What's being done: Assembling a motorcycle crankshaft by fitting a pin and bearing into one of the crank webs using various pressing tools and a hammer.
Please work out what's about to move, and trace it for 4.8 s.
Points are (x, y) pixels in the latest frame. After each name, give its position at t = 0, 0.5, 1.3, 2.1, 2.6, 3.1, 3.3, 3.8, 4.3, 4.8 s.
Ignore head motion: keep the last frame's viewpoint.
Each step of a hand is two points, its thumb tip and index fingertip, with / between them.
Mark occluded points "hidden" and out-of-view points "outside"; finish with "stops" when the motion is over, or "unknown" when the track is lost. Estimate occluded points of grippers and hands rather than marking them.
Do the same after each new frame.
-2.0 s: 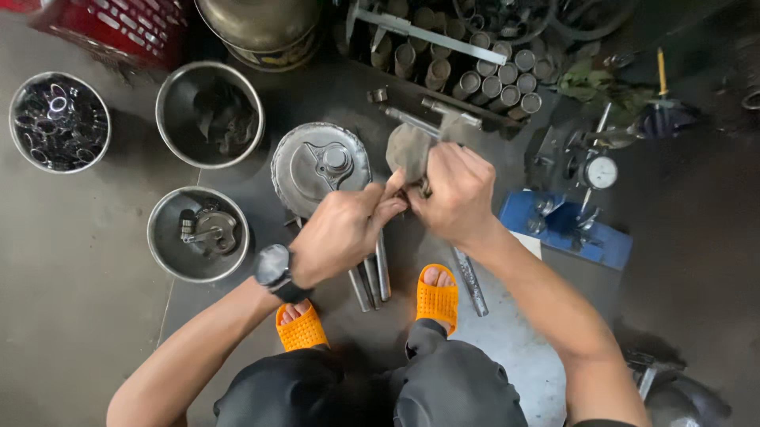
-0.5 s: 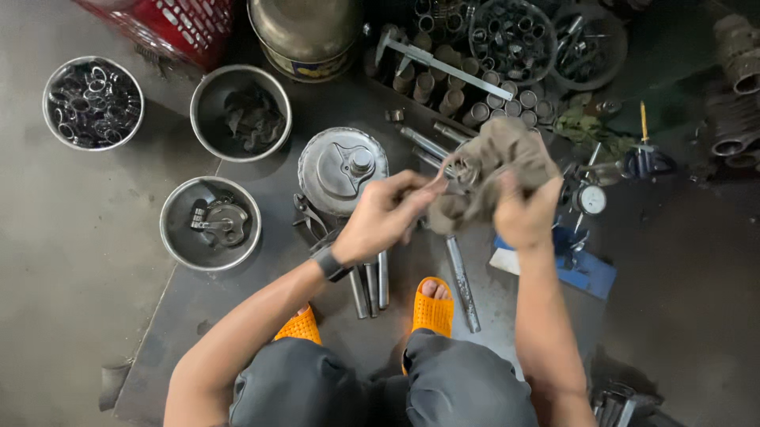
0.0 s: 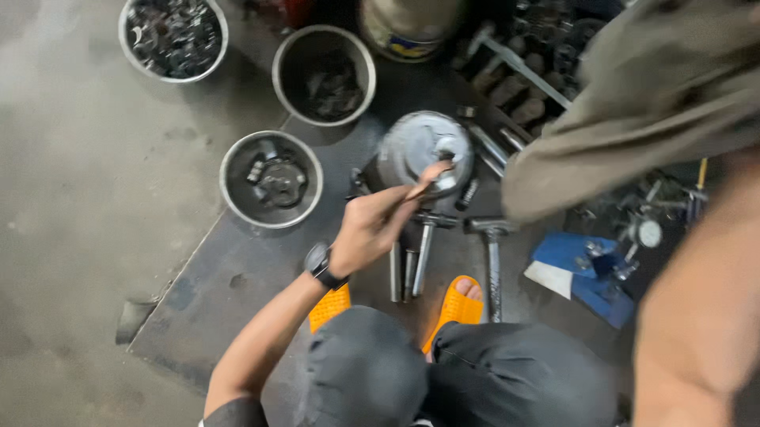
grey-brown cloth rag: (442, 110) (319, 57) (330, 79) stops
copper-coloured connecting rod: (429, 178) (271, 254) (353, 166) (470, 157) (466, 160) (466, 159) (465, 161) (465, 158) (468, 154) (605, 167)
steel crank web with pin: (427, 152) (427, 152) (427, 152) (427, 152) (427, 152) (427, 152) (427, 152) (427, 152) (438, 153) (511, 204)
left hand: (415, 211)/(420, 203) (268, 269)/(275, 265) (312, 176)/(364, 170) (470, 179)/(462, 122) (464, 173)/(457, 137) (464, 170)/(454, 136) (465, 170)/(455, 136) (462, 166)/(455, 136) (462, 173)/(456, 126) (486, 229)/(513, 209)

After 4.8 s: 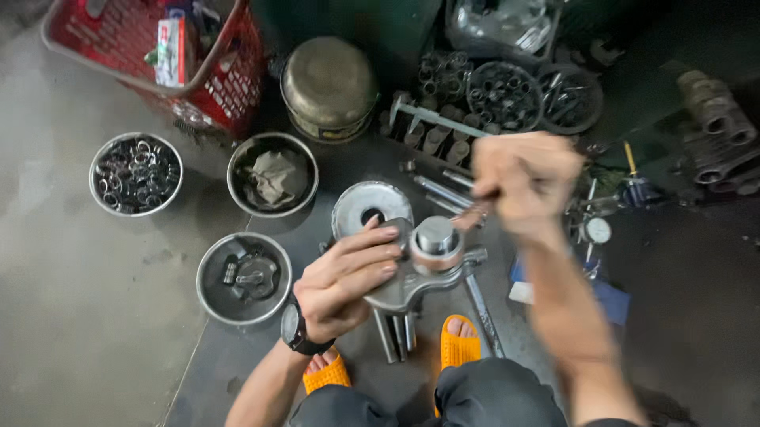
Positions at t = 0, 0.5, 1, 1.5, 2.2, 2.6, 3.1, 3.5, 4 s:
copper-coloured connecting rod: (468, 221) (430, 209) (451, 216) (483, 264) (482, 278) (481, 281) (381, 248) (383, 241) (378, 282)
steel crank web with pin: (410, 267) (381, 255) (396, 250) (397, 291) (407, 289) (409, 286) (344, 244) (338, 270) (340, 269)
left hand: (378, 301)/(400, 276) (364, 257)/(374, 260) (381, 249)/(389, 255) (424, 360)/(396, 298) (441, 323)/(404, 275) (427, 340)/(398, 262) (320, 238)/(345, 213) (292, 253)/(347, 235) (312, 242)/(325, 248)
right hand: (485, 157)/(473, 202) (466, 144)/(455, 177) (496, 172)/(489, 196) (513, 342)/(424, 271) (517, 330)/(429, 270) (466, 326)/(437, 272) (386, 277)/(387, 263) (380, 203)/(363, 199) (342, 349)/(310, 352)

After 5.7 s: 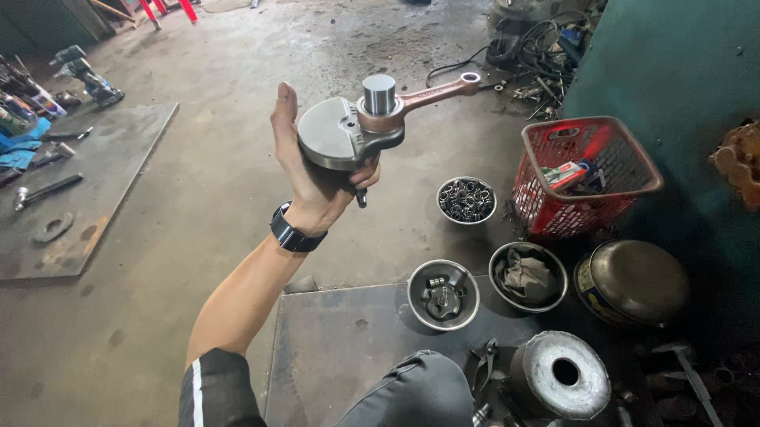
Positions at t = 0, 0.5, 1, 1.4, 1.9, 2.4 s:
copper-coloured connecting rod: (425, 97) (498, 217) (575, 396) hidden hidden hidden
steel crank web with pin: (347, 130) (440, 232) (523, 387) (522, 405) outside hidden
left hand: (282, 94)/(367, 143) (405, 201)/(449, 214) (522, 353)/(539, 380) (536, 399)/(526, 411) (674, 378)/(636, 418) unknown

